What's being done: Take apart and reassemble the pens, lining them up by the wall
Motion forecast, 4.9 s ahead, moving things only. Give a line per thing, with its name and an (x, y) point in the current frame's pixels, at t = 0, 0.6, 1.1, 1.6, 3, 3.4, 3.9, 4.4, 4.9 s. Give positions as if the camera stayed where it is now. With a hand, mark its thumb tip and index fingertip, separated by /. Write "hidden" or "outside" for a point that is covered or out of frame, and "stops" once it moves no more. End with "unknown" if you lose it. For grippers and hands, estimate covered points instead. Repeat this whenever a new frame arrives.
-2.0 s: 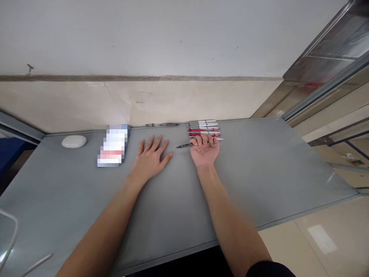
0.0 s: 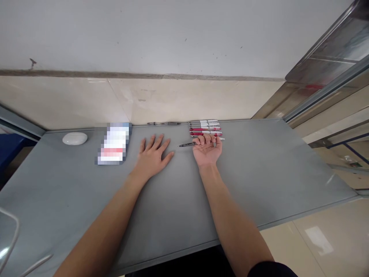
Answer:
left hand: (172, 153)/(170, 140) (172, 152)/(170, 140) (172, 152)/(171, 139) (178, 155)/(178, 151) (171, 151)/(170, 140) (171, 152)/(171, 143) stops
right hand: (216, 136)/(214, 142) (214, 136)/(213, 143) (221, 133)/(211, 143) (212, 134)/(202, 148) (197, 145)/(190, 143) (208, 140)/(201, 138) (209, 139)/(202, 139) (208, 139)/(200, 140) (202, 140)/(198, 138)

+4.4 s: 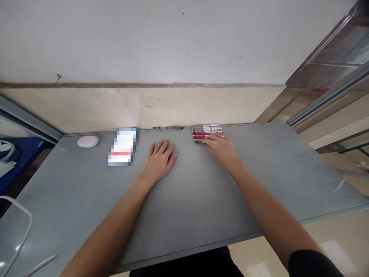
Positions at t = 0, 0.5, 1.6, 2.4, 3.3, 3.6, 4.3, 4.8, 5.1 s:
clear pen barrel with black clicker: (162, 128) (162, 128) (162, 128) (162, 130) (172, 132) (176, 152) (177, 153) (177, 160) (177, 162)
gray pen grip with tip: (177, 127) (177, 127) (177, 127) (178, 130) (183, 126) (175, 130) (186, 142) (187, 145) (186, 146)
left hand: (175, 155)/(175, 146) (175, 155)/(175, 146) (175, 145)/(175, 139) (172, 130)/(175, 130) (179, 133)/(180, 131) (176, 139)/(177, 140) (183, 152)/(183, 154) (184, 154)/(184, 161) (183, 154)/(185, 163)
right hand: (211, 142)/(202, 144) (205, 144)/(201, 142) (179, 157)/(178, 146) (180, 158)/(178, 147) (182, 155)/(178, 147) (188, 138)/(183, 134) (189, 137)/(191, 137) (188, 140)/(191, 139) (189, 140)/(190, 138)

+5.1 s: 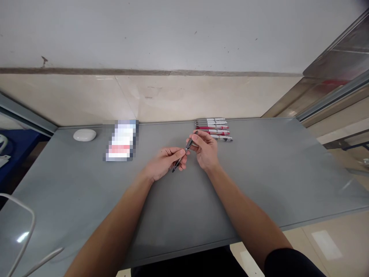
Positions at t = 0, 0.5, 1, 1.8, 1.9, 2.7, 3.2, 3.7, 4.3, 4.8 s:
clear pen barrel with black clicker: (180, 159) (179, 157) (181, 154) (182, 154) (183, 154) (183, 153) (185, 152) (184, 153) (184, 154) (184, 160)
left hand: (186, 150)/(188, 160) (187, 152)/(185, 160) (188, 152)/(187, 151) (190, 153)/(189, 154) (190, 152)/(189, 158) (190, 151)/(188, 156) (190, 151)/(189, 156) (191, 153)/(188, 163) (191, 154)/(189, 153) (191, 152)/(192, 161)

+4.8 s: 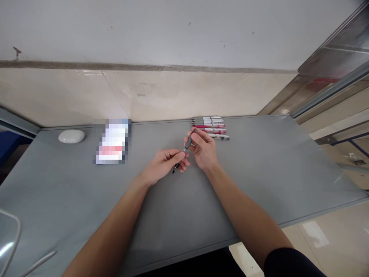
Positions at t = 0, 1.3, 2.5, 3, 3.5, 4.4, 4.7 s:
clear pen barrel with black clicker: (179, 161) (177, 160) (172, 158) (168, 154) (169, 155) (174, 163) (175, 166)
gray pen grip with tip: (189, 142) (189, 141) (194, 117) (179, 132) (180, 133) (183, 133) (183, 133)
black ink refill: hidden hidden (175, 141) (170, 138) (171, 139) (183, 147) (187, 152)
left hand: (187, 152)/(189, 162) (187, 153)/(186, 162) (175, 149)/(179, 145) (169, 146)/(174, 142) (170, 147)/(175, 143) (181, 156)/(183, 151) (184, 159)/(185, 154)
right hand: (192, 134)/(192, 130) (193, 134)/(193, 131) (195, 115)/(193, 110) (179, 132)/(175, 133) (183, 134)/(178, 135) (196, 138)/(193, 137) (194, 143)/(194, 139)

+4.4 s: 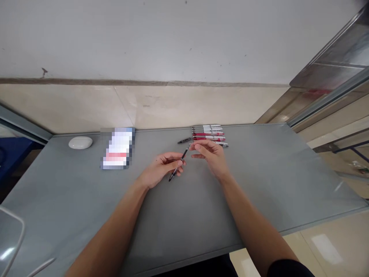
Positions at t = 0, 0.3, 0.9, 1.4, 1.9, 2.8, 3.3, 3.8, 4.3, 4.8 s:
clear pen barrel with black clicker: (176, 169) (176, 172) (176, 168) (180, 170) (171, 163) (169, 157) stops
black ink refill: (184, 154) (188, 159) (189, 156) (194, 156) (204, 144) (190, 157) (189, 158) (188, 158) (188, 158) (191, 158)
left hand: (182, 163)/(184, 157) (185, 166)/(186, 161) (185, 162)/(185, 159) (191, 166)/(191, 160) (174, 152)/(177, 150) (169, 153)/(167, 149) (168, 154)/(167, 149) (170, 154)/(167, 149) stops
right hand: (196, 146)/(194, 145) (195, 151)/(195, 147) (195, 150)/(195, 146) (199, 149)/(204, 149) (215, 131)/(217, 134) (193, 147)/(193, 145) (192, 148)/(191, 145) (191, 148)/(191, 145) (192, 148)/(191, 144) (195, 146)/(192, 142)

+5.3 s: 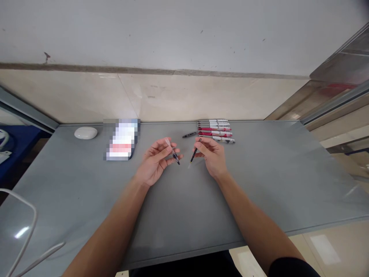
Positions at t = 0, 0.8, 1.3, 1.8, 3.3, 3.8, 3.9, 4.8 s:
clear pen barrel with black clicker: (174, 152) (174, 152) (175, 152) (175, 154) (178, 155) (185, 154) stops
black ink refill: (194, 153) (193, 153) (192, 152) (192, 153) (194, 154) (211, 141) (215, 139) (199, 146)
left hand: (172, 148)/(171, 142) (175, 151)/(171, 144) (177, 153)/(173, 146) (174, 148)/(172, 143) (180, 152)/(179, 146) (195, 154)/(197, 148) (198, 155)/(200, 149) (197, 157)/(196, 162)
right hand: (197, 143)/(196, 141) (194, 146)/(194, 143) (195, 147)/(193, 143) (193, 150)/(194, 146) (197, 142)/(196, 138) (225, 130)/(223, 126) (230, 129)/(227, 126) (205, 137)/(206, 137)

